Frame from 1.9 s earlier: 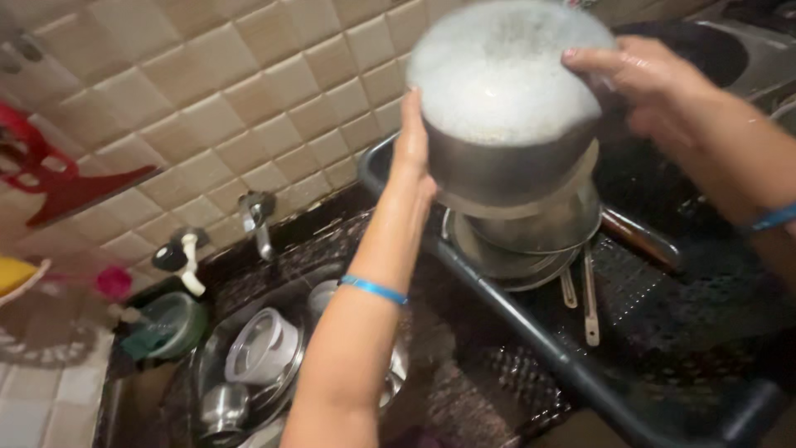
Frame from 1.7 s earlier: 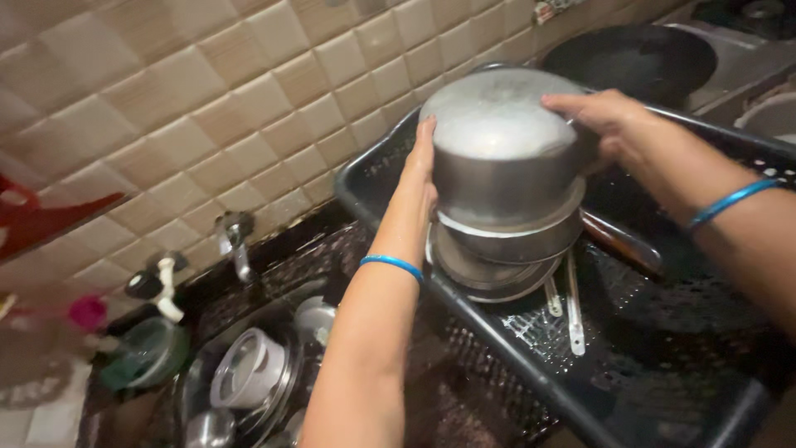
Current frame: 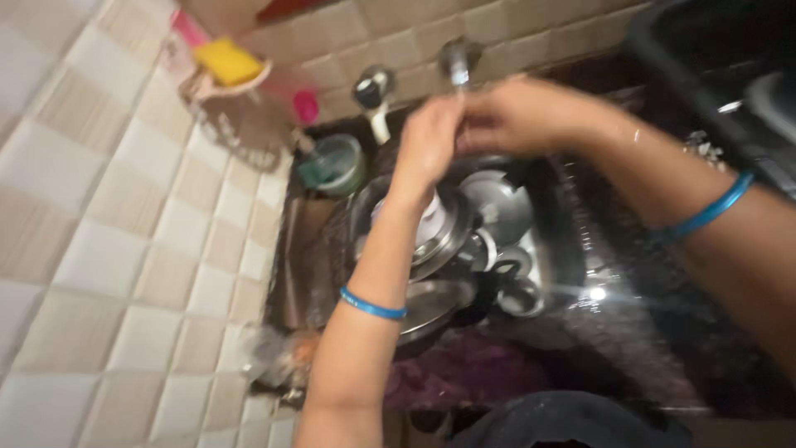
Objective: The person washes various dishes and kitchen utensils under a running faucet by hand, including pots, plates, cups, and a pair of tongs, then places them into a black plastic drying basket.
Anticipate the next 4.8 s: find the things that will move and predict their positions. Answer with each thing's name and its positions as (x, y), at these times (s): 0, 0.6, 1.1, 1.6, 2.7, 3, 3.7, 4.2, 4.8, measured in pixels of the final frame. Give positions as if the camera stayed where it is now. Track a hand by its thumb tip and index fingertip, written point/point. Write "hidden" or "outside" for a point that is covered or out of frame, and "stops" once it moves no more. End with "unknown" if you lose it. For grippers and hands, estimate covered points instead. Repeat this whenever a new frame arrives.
white casserole bowl with steel lining: (427, 221) (397, 208) (429, 203) (459, 192) (495, 169) (489, 157) (480, 167) (460, 163) (477, 187)
chrome faucet handle: (458, 62) (458, 62) (458, 62) (454, 86) (461, 82) stops
left hand: (458, 101)/(467, 106) (403, 238)/(404, 235) (386, 150)/(387, 134) (458, 103)/(474, 86) (454, 161)/(475, 167) (452, 163)/(472, 167) (437, 158)/(451, 164) (433, 150)/(444, 160) (454, 161)/(470, 169)
right hand: (469, 148)/(455, 119) (430, 238)/(410, 215) (469, 174)/(457, 185) (507, 166)/(494, 178) (529, 177)/(547, 163) (467, 187)/(468, 160) (523, 158)/(509, 167) (509, 158)/(499, 157) (472, 207)/(482, 180)

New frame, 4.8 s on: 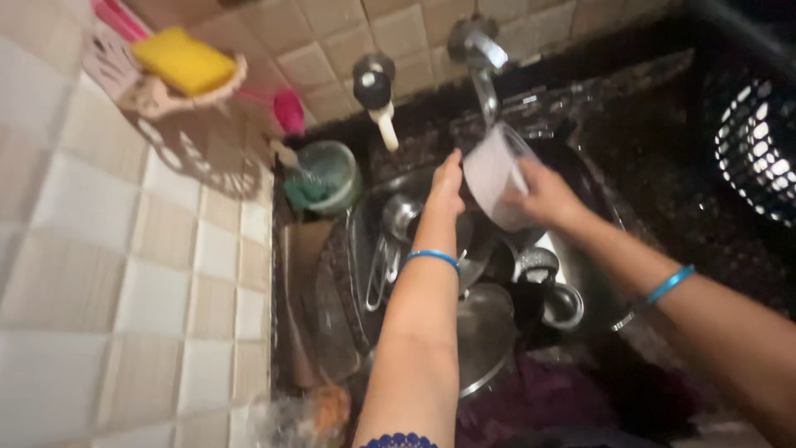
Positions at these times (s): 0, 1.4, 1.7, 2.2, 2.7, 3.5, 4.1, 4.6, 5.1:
white casserole bowl with steel lining: (500, 177) (490, 170) (505, 190) (531, 176) (498, 159) (502, 181) (527, 182) (489, 178) (498, 184)
left hand: (458, 148)/(474, 155) (461, 135)/(463, 138) (479, 140)/(487, 146) (499, 136)/(502, 141) (462, 159)/(481, 167) (448, 146)/(459, 156) (489, 158)/(497, 168) (462, 149)/(458, 141) (455, 151)/(454, 146)
right hand: (501, 201)/(505, 168) (490, 171)/(471, 158) (474, 200)/(470, 185) (512, 128)/(494, 135) (471, 217)/(472, 193) (550, 171)/(528, 176) (533, 218)/(530, 195) (510, 164)/(510, 124) (491, 76)/(491, 25)

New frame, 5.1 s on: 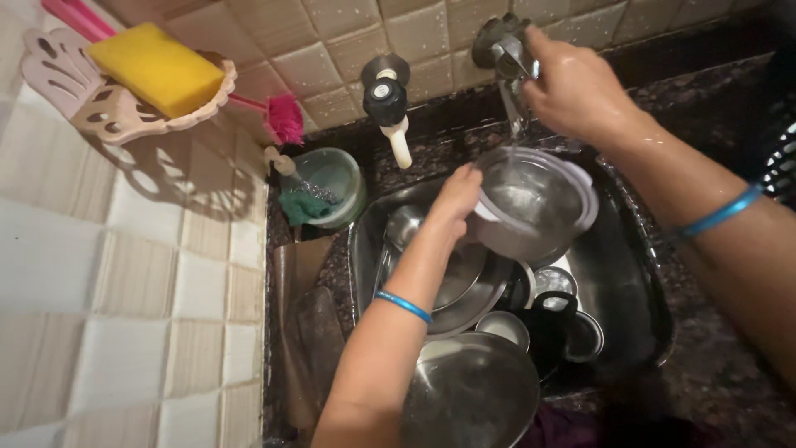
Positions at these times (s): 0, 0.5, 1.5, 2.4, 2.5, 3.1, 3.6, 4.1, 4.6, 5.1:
white casserole bowl with steel lining: (530, 204) (542, 226) (583, 159) outside outside outside outside hidden hidden hidden
small rounded steel cup: (404, 227) (404, 227) (404, 227) (404, 227) (404, 227) (404, 227) (404, 227) (404, 227) (431, 234) (414, 236)
left hand: (480, 163)/(477, 156) (484, 181)/(504, 194) (498, 137)/(490, 108) outside outside outside outside (489, 177)/(500, 128) (427, 243)/(423, 228) (399, 239)/(403, 228)
right hand: (533, 83)/(535, 23) (565, 287)/(538, 246) (620, 156)/(603, 118) outside outside outside outside (521, 196)/(495, 170) (505, 250)/(498, 219) (504, 89)/(527, 64)

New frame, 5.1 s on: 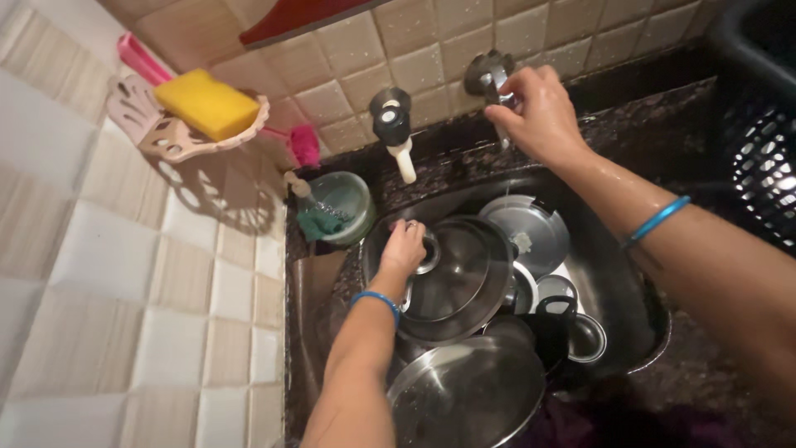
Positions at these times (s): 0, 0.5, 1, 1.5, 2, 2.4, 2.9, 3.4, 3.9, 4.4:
small rounded steel cup: (419, 250) (507, 183) (524, 190) (515, 182) (502, 185) (499, 192) (509, 182) (515, 181) (502, 179) (504, 179)
left hand: (405, 253)/(409, 243) (489, 192)/(491, 180) (490, 199)/(507, 203) (485, 200)/(499, 200) (472, 166)/(493, 174) (475, 169)/(497, 177) (481, 155)/(507, 161) (481, 161)/(474, 158) (471, 165)/(472, 165) (492, 170)/(474, 162)
right hand: (489, 111)/(507, 91) (516, 96)/(525, 77) (548, 154)/(527, 172) (548, 168)/(533, 170) (502, 216)/(488, 179) (511, 223)/(484, 193) (517, 217)/(517, 190) (545, 173)/(518, 183) (532, 172)/(516, 176) (532, 172)/(521, 176)

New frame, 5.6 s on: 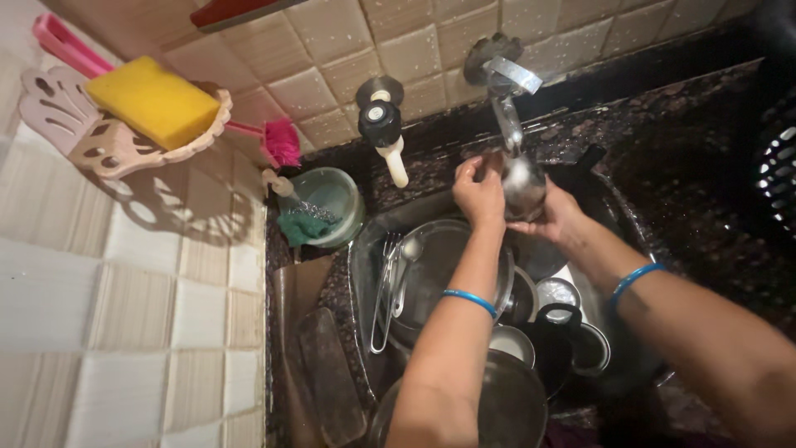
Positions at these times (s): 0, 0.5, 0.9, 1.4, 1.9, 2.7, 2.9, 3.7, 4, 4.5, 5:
small rounded steel cup: (516, 187) (508, 191) (514, 194) (540, 205) (559, 243) (515, 223) (517, 218) (516, 185) (504, 168) (563, 140) outside
left hand: (496, 158)/(484, 157) (493, 184)/(480, 160) (495, 185)/(495, 173) (512, 190)/(516, 181) (523, 227)/(538, 233) (493, 223)/(505, 226) (490, 225)/(504, 223) (484, 202)/(502, 202) (467, 179)/(484, 182) (481, 135)/(469, 96) outside
right hand: (543, 170)/(513, 183) (514, 189)/(519, 183) (523, 176)/(536, 158) (525, 100)/(529, 110) (534, 224)/(522, 229) (526, 270)/(514, 177) (526, 269)/(519, 174) (508, 255)/(471, 230) (520, 242)/(475, 160) (586, 202)/(558, 75) outside

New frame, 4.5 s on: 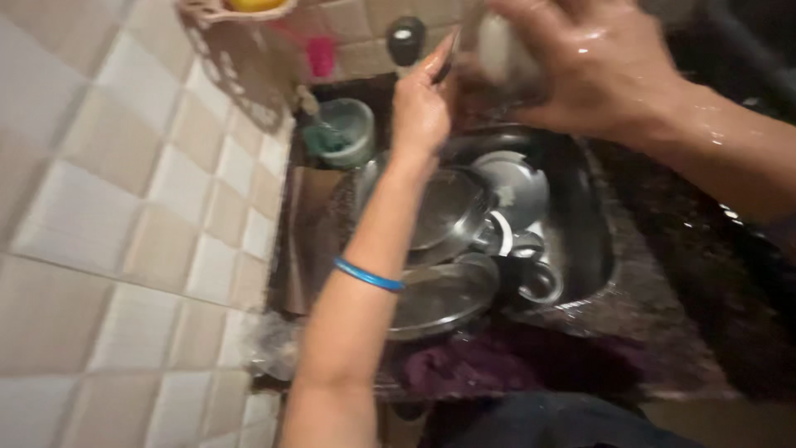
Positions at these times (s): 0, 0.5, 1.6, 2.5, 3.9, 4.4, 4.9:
small rounded steel cup: (504, 60) outside hidden hidden hidden hidden hidden
steel spoon: (389, 208) (389, 208) (389, 208) (391, 220) (473, 181) (491, 181) (507, 189)
chrome faucet handle: (490, 30) (490, 30) hidden (498, 43) (508, 55) (508, 55) (518, 57)
left hand: (458, 70)/(454, 38) outside outside (400, 218)/(401, 213) (477, 172)/(476, 168) (473, 128)/(473, 128) (500, 52)/(520, 32)
right hand: (519, 116)/(501, 6) outside outside (505, 63)/(528, 32) (470, 144)/(481, 126) (517, 124)/(482, 128) (498, 134)/(488, 149)

